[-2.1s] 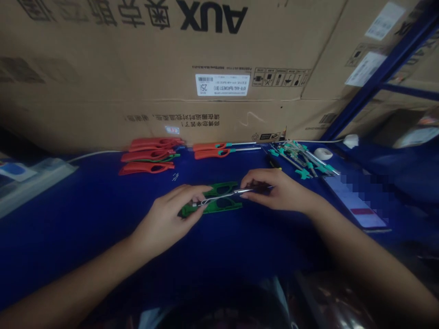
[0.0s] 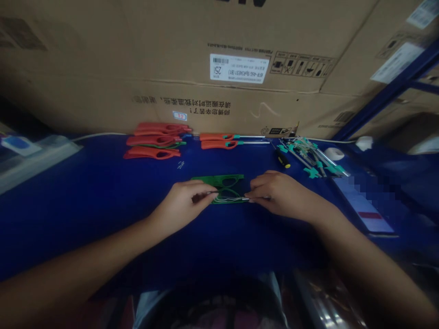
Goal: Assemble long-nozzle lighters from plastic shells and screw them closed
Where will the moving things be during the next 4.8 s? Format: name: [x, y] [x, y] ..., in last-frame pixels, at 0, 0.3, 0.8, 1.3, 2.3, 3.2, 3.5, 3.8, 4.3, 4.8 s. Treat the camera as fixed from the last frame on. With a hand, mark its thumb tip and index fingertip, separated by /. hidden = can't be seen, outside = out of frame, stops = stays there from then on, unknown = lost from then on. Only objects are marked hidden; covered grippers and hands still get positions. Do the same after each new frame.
metal nozzle with teal tip and wires: [248, 199] [247, 199] [245, 197] [244, 197] hidden [264, 196] stops
left hand: [216, 195]/[219, 194] [216, 195]/[219, 194] [216, 195]/[219, 194] [215, 195]/[219, 192] [210, 192]/[216, 189] [213, 193]/[216, 195] [215, 200]/[219, 195] [216, 201]/[220, 198] [211, 203]/[220, 195] [208, 205]/[217, 198]
right hand: [251, 198]/[250, 204] [251, 198]/[248, 202] [252, 197]/[256, 206] [243, 198]/[247, 199] [234, 195]/[232, 195] [225, 197]/[222, 191] [226, 191]/[225, 194] [227, 193]/[226, 195] stops

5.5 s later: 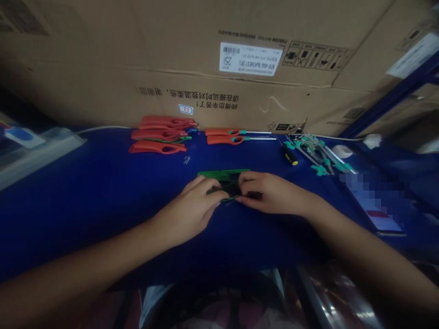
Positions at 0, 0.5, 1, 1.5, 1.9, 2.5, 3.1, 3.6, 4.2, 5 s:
metal nozzle with teal tip and wires: [268, 190] [264, 188] [264, 188] [264, 187] [263, 187] hidden hidden [257, 191] [274, 190] [273, 190]
left hand: [217, 201]/[231, 200] [214, 201]/[227, 201] [212, 201]/[226, 201] [213, 201]/[229, 200] [213, 201]/[230, 199] [214, 203]/[231, 199] [214, 204]/[232, 201] [215, 202]/[230, 199] [213, 201]/[229, 199] [221, 201]/[226, 189]
right hand: [241, 201]/[249, 204] [242, 200]/[237, 199] [241, 199]/[236, 200] [243, 202]/[236, 199] [240, 201]/[246, 202] [243, 194]/[241, 199] [243, 193]/[242, 201] [246, 180]/[243, 182] [293, 146]/[292, 144] [267, 168]/[265, 167]

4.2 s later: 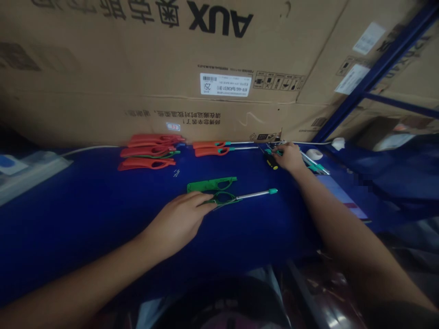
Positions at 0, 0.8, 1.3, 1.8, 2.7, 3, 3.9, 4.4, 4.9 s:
teal plastic trigger: hidden [245, 172] [234, 182] [224, 196] [219, 199] [219, 200] [220, 199] stops
left hand: [203, 210]/[219, 206] [211, 209]/[215, 197] [210, 209]/[215, 198] [210, 208]/[215, 201] [211, 209]/[215, 200] [211, 209]/[214, 200] [212, 210]/[219, 198] [212, 209]/[222, 198] [211, 211]/[223, 196]
right hand: [274, 153]/[273, 151] [252, 175]/[250, 174] [241, 184]/[243, 185] [234, 195]/[236, 200] [228, 199]/[229, 202] [230, 201]/[229, 205] [232, 200]/[233, 206] [230, 199]/[230, 205] [273, 152]/[271, 152]

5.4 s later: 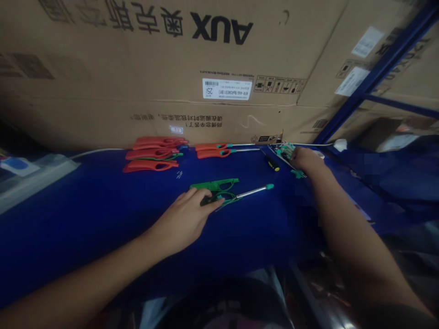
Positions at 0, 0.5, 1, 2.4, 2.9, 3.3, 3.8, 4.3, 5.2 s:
small igniter with wire: hidden [273, 154] [214, 192] [212, 194] [216, 199] stops
left hand: [205, 210]/[225, 202] [212, 207]/[223, 194] [217, 196]/[222, 186] [216, 200]/[213, 193] [216, 205]/[214, 198] [217, 207]/[216, 200] [217, 208]/[218, 202] stops
right hand: [292, 162]/[292, 159] [276, 158]/[279, 158] [214, 204]/[212, 199] [222, 198]/[221, 197] [221, 197]/[221, 198] [220, 201]/[221, 202] [221, 202]/[221, 203] stops

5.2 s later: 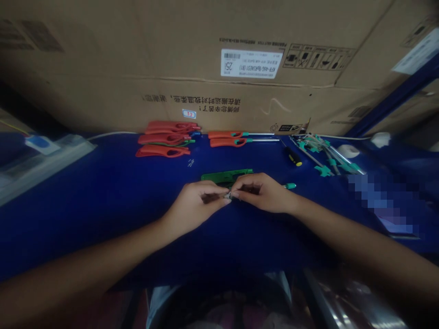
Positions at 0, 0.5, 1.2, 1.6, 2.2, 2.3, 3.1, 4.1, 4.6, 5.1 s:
small igniter with wire: [229, 195] [231, 190] [231, 190] [231, 191] [232, 188] [231, 188] [228, 186] [218, 191] stops
left hand: [231, 201]/[232, 195] [232, 201]/[231, 190] [230, 196]/[232, 195] [230, 198]/[232, 198] [229, 196]/[231, 192] [229, 196]/[231, 192] [227, 193]/[227, 186] [215, 195]/[213, 192] stops
right hand: [232, 195]/[231, 199] [234, 185]/[236, 189] [231, 189]/[236, 190] [231, 192]/[236, 192] [235, 184]/[237, 187] [235, 184]/[237, 188] [235, 181]/[236, 184] [238, 199]/[222, 192] stops

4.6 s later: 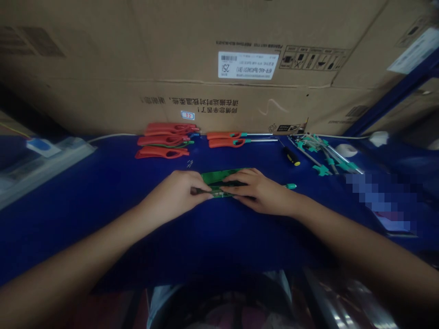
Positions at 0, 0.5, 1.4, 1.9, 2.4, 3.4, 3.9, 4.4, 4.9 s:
green plastic shell half: [222, 175] [222, 175] [222, 175] [222, 175] [224, 176] [224, 186] [224, 191] stops
metal nozzle with teal tip and wires: [274, 188] [273, 187] hidden hidden [256, 192] [259, 191] hidden hidden hidden
left hand: [212, 196]/[216, 194] [213, 194]/[213, 195] [211, 194]/[213, 192] [214, 197]/[217, 195] [215, 193]/[216, 191] [217, 193]/[222, 183] [215, 198]/[221, 191] stops
right hand: [236, 196]/[219, 191] [237, 200]/[219, 191] [244, 193]/[239, 194] [243, 194]/[240, 197] [246, 179]/[239, 177] [244, 184]/[236, 175] [240, 196]/[232, 186] stops

